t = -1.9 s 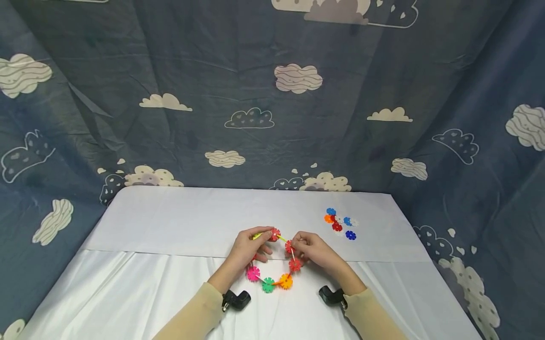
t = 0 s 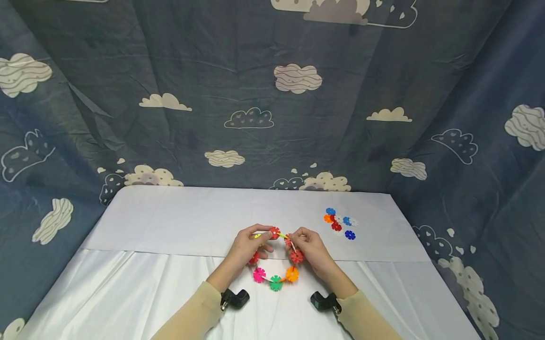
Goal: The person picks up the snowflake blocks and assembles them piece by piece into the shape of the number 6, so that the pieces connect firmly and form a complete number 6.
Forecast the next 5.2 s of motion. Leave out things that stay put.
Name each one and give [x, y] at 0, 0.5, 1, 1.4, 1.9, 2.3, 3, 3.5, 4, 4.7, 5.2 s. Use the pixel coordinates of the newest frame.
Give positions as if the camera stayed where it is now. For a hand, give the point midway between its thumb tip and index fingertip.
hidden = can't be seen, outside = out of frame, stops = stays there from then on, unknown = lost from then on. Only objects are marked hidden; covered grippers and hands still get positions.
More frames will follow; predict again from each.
multicolored snowflake block ring: [276, 258] [271, 257] [272, 255] [271, 254] [271, 252] [265, 249] [269, 247] [271, 249] stops
left hand: [281, 230] [273, 226] [270, 229] [273, 225] [265, 227] [265, 218] [265, 225] [265, 222] [268, 226] [269, 233] [266, 232]

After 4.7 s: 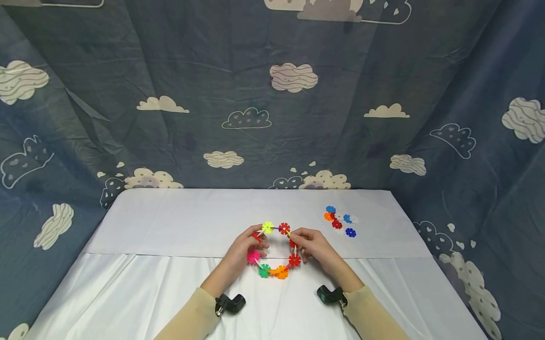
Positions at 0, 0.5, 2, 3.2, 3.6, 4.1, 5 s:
multicolored snowflake block ring: [275, 250] [274, 251] [270, 244] [273, 236] stops
white snowflake block: [340, 217] [340, 217] [340, 217] [340, 217] [340, 216] [303, 199] [260, 206]
right hand: [296, 235] [296, 237] [297, 234] [348, 211] [346, 219] [310, 199] [270, 206]

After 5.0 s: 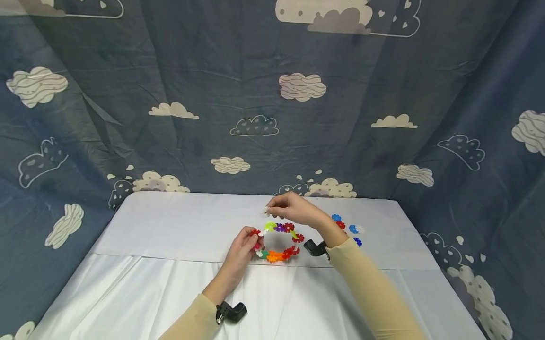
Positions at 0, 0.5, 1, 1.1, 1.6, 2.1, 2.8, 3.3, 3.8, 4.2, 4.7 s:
white snowflake block: [267, 212] [261, 225] [258, 228] [258, 227] [260, 227] [259, 228] stops
red snowflake block: [342, 234] [342, 234] [342, 234] [342, 234] [342, 234] [342, 234] [342, 234] [342, 234] [341, 233] [337, 228] [295, 208]
right hand: [275, 212] [270, 220] [267, 224] [267, 225] [269, 223] [268, 227] [270, 222] [338, 204] [351, 233] [344, 230] [304, 212]

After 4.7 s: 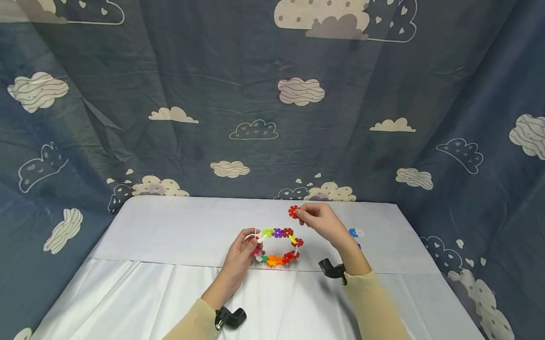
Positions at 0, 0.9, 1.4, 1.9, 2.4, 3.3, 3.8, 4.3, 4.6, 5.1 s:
red snowflake block: [294, 212] [256, 228] [256, 227] [255, 227] [254, 229] [254, 229] [253, 231] stops
white snowflake block: [359, 233] [359, 233] [359, 233] [359, 233] [359, 233] [355, 222] [294, 207] [255, 220] [250, 223] [250, 226]
right hand: [303, 215] [266, 228] [267, 229] [326, 209] [371, 231] [362, 221] [306, 206] [267, 218] [262, 222] [261, 225]

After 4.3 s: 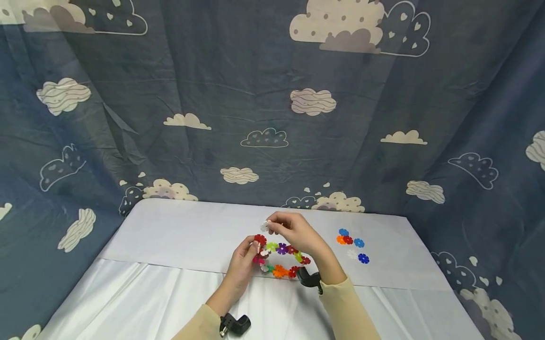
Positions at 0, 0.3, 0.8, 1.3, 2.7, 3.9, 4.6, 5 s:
red snowflake block: [348, 240] [348, 240] [348, 240] [348, 240] [348, 240] [348, 240] [327, 219] [275, 216]
left hand: [269, 240] [268, 239] [268, 239] [269, 239] [267, 227] [270, 229] stops
right hand: [275, 226] [270, 229] [269, 232] [270, 232] [294, 248] unknown

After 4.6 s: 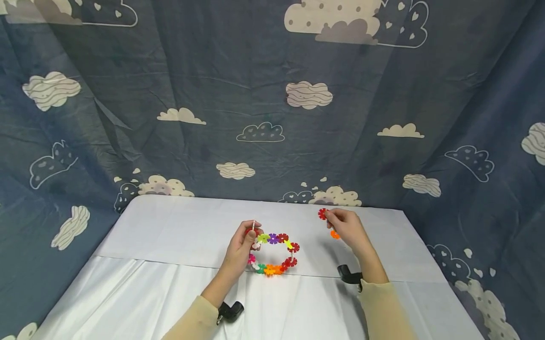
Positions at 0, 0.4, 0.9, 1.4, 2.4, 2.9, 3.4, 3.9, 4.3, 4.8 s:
red snowflake block: [257, 232] [257, 232] [258, 231] [257, 231] [254, 236] [252, 238] [252, 239] stops
red snowflake block: [324, 214] [272, 212] [256, 218] [250, 220] [248, 218] [247, 221] [248, 223] [250, 224] stops
orange snowflake block: [336, 234] [336, 234] [336, 234] [336, 234] [335, 236] [330, 232] [277, 215] [262, 217] [259, 220] [260, 223]
right hand: [331, 217] [283, 214] [265, 220] [259, 220] [342, 225] [337, 230] [288, 215] [273, 218] [271, 220] [270, 222]

